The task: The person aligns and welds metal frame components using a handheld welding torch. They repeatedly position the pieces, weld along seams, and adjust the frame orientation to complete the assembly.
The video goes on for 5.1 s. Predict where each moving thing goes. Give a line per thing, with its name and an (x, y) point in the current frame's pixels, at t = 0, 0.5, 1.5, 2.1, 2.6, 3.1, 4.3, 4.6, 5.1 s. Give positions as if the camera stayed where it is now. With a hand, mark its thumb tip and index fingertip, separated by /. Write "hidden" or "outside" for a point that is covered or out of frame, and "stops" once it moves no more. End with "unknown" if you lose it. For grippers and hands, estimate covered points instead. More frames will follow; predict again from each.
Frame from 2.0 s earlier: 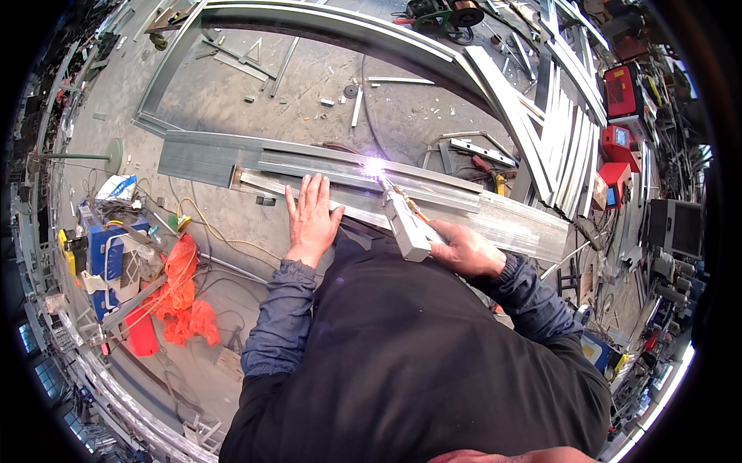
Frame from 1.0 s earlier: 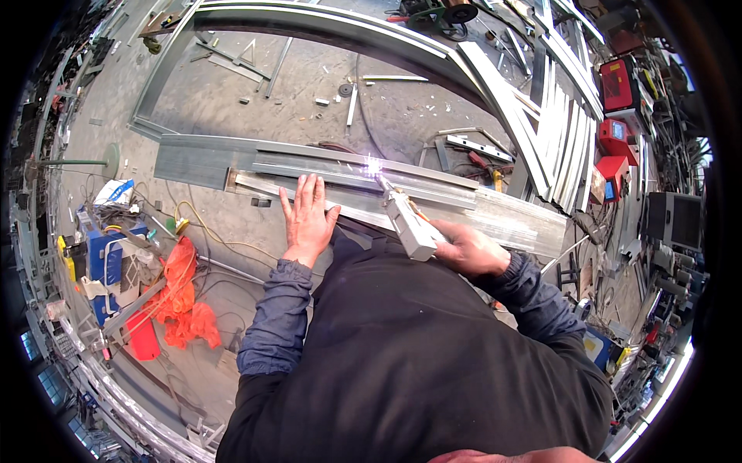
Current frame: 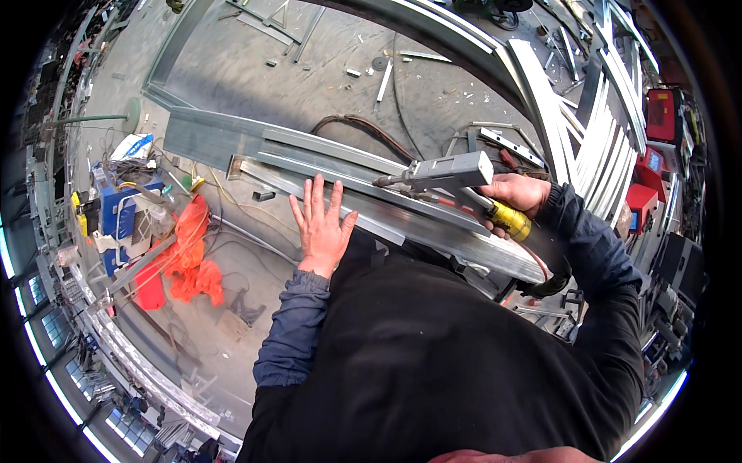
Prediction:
handheld welding torch: (450, 174) (450, 168) (450, 170) (451, 171) (453, 172) (456, 177) (491, 278) stops
galvanized steel channel piece: (369, 177) (369, 177) (369, 177) (369, 177) (369, 177) (369, 177) (384, 179) stops
right hand: (479, 181)/(473, 209) (477, 174)/(463, 206) (474, 178)/(467, 207) (476, 179)/(464, 208) (476, 182)/(466, 212) (480, 188)/(472, 213) (498, 302)/(495, 277) stops

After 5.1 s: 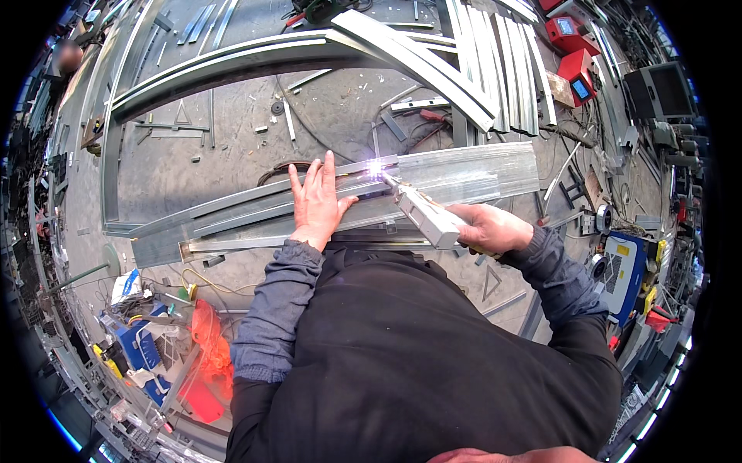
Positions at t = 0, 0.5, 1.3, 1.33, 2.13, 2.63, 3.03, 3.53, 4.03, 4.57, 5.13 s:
handheld welding torch: (428, 216) (430, 216) (435, 215) (435, 215) (438, 215) (440, 215) (458, 214) (461, 160) (440, 140) stops
right hand: (448, 232)/(437, 218) (449, 232)/(439, 220) (452, 232)/(441, 218) (452, 231)/(441, 218) (454, 231)/(444, 219) (456, 233)/(445, 217) (477, 230)/(460, 218) (502, 158)/(474, 161) (464, 129)/(472, 154) stops

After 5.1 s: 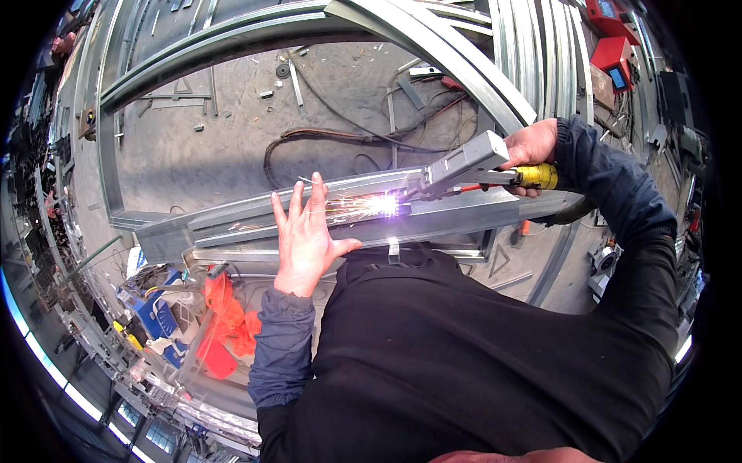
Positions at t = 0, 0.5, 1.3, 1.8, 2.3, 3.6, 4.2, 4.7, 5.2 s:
handheld welding torch: (466, 162) (471, 165) (477, 176) (508, 183) (431, 104) (430, 101) (445, 110) (445, 120) (445, 120)
galvanized steel channel piece: (294, 214) (296, 213) (299, 213) (301, 215) (302, 213) (302, 204) (296, 197) (231, 221) (100, 279)
left hand: (355, 246)/(313, 172) (348, 246)/(314, 171) (328, 234)/(317, 175) (330, 230)/(318, 171) (331, 225)/(319, 169) (333, 218)/(330, 183) (317, 211)/(313, 169) (233, 249)/(192, 194) (130, 347)/(57, 279)
right hand: (495, 164)/(500, 185) (503, 165)/(495, 188) (512, 172)/(500, 191) (534, 191)/(517, 196) (446, 116)/(436, 132) (462, 145)/(463, 120) (487, 157)/(490, 141) (495, 157)/(511, 135) (309, 261)/(327, 145)

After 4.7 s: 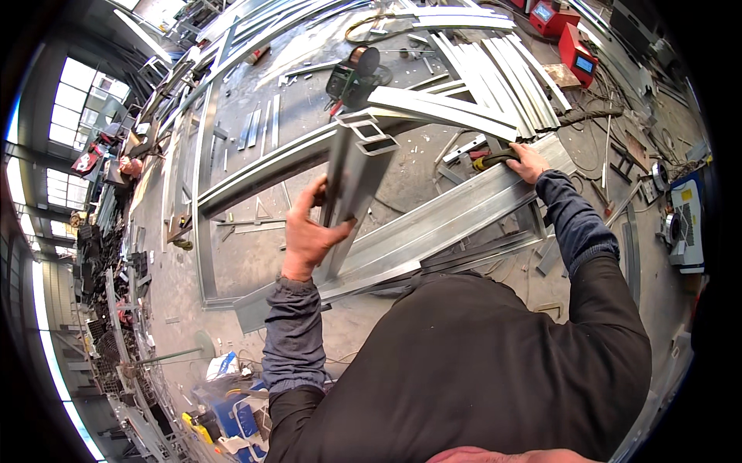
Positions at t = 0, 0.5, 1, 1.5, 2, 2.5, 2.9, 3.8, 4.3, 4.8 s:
galvanized steel channel piece: (348, 197) (285, 163) (342, 114) (520, 59) (488, 71) (486, 78) (475, 74) stops
galvanized steel channel piece: (448, 111) (448, 111) (448, 111) (448, 111) (448, 111) (448, 111) (448, 111) (436, 109) (442, 111) (430, 119)
left hand: (348, 220)/(326, 175) (288, 195)/(253, 154) (322, 150)/(305, 95) (448, 243)/(430, 206) (422, 276)/(399, 253) (409, 270)/(387, 251) (417, 263)/(395, 243) (417, 287)/(392, 273) (419, 286)/(394, 275) (418, 274)/(403, 267)
right hand: (508, 162)/(511, 143) (399, 209)/(392, 135) (410, 222)/(418, 167) (523, 76)/(519, 82) (494, 83)/(509, 88) (491, 93)/(502, 94) (476, 90)/(482, 83) (453, 123)/(448, 99) (454, 118)/(456, 109) (462, 122)/(454, 118)

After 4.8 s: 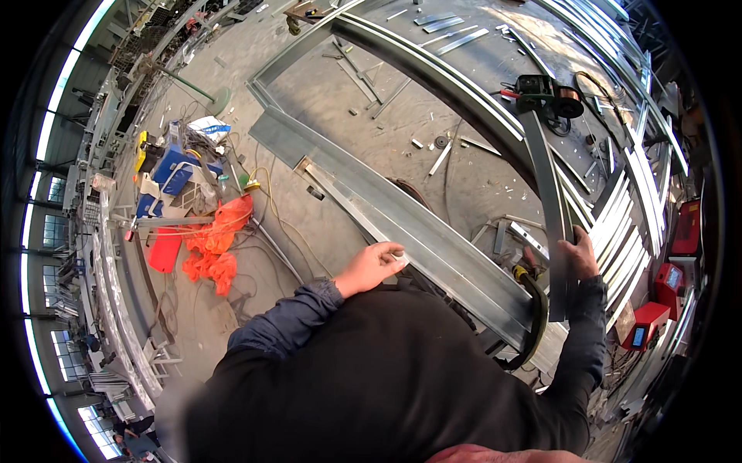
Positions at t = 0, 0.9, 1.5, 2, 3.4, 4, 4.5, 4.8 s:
galvanized steel channel piece: (552, 211) (428, 230) (381, 222) (384, 209) (376, 212) (376, 205) (379, 190) (379, 197)
left hand: (398, 266)/(399, 247) (395, 243)/(400, 224) (390, 226)/(403, 225) (381, 225)/(398, 227) (376, 210)/(389, 220) (374, 202)/(390, 214) (383, 190)/(391, 201) (383, 193)/(392, 211)
right hand: (559, 244)/(560, 233) (456, 284)/(471, 257) (410, 267)/(420, 249) (419, 232)/(428, 228) (398, 224)/(404, 217) (397, 221)/(408, 219) (411, 211)/(418, 207) (410, 212)/(416, 206)

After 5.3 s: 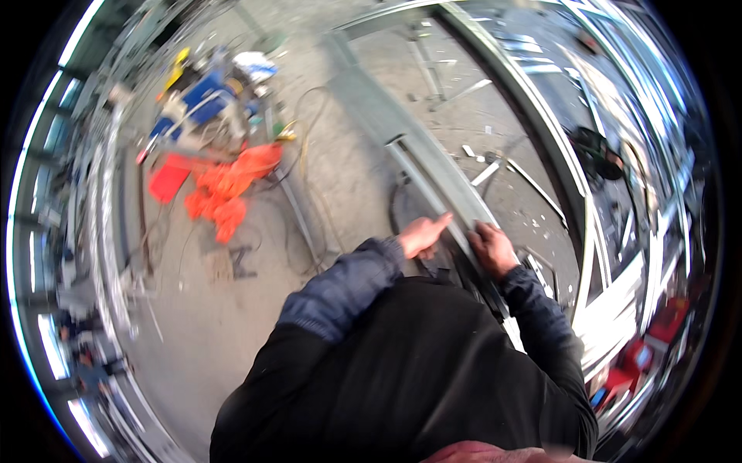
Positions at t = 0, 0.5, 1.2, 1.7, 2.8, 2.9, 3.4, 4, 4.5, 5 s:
galvanized steel channel piece: (448, 220) (456, 216) (466, 228) (474, 250) stops
left hand: (453, 217)/(437, 244) (458, 226)/(465, 218) (452, 220)/(466, 212) (458, 228)/(468, 213) (355, 340)/(355, 342) (369, 343)/(371, 345) (421, 350)/(421, 352) (490, 373)/(489, 374) (505, 374)/(505, 374) (501, 374)/(501, 373)
right hand: (472, 236)/(477, 230) (465, 237)/(471, 230) (494, 288)/(513, 279) (469, 402)/(480, 405) (475, 425)/(474, 423) (484, 425)/(486, 422) (509, 425)/(509, 422) (570, 405)/(570, 401) (594, 387)/(595, 383) (629, 340)/(636, 335)

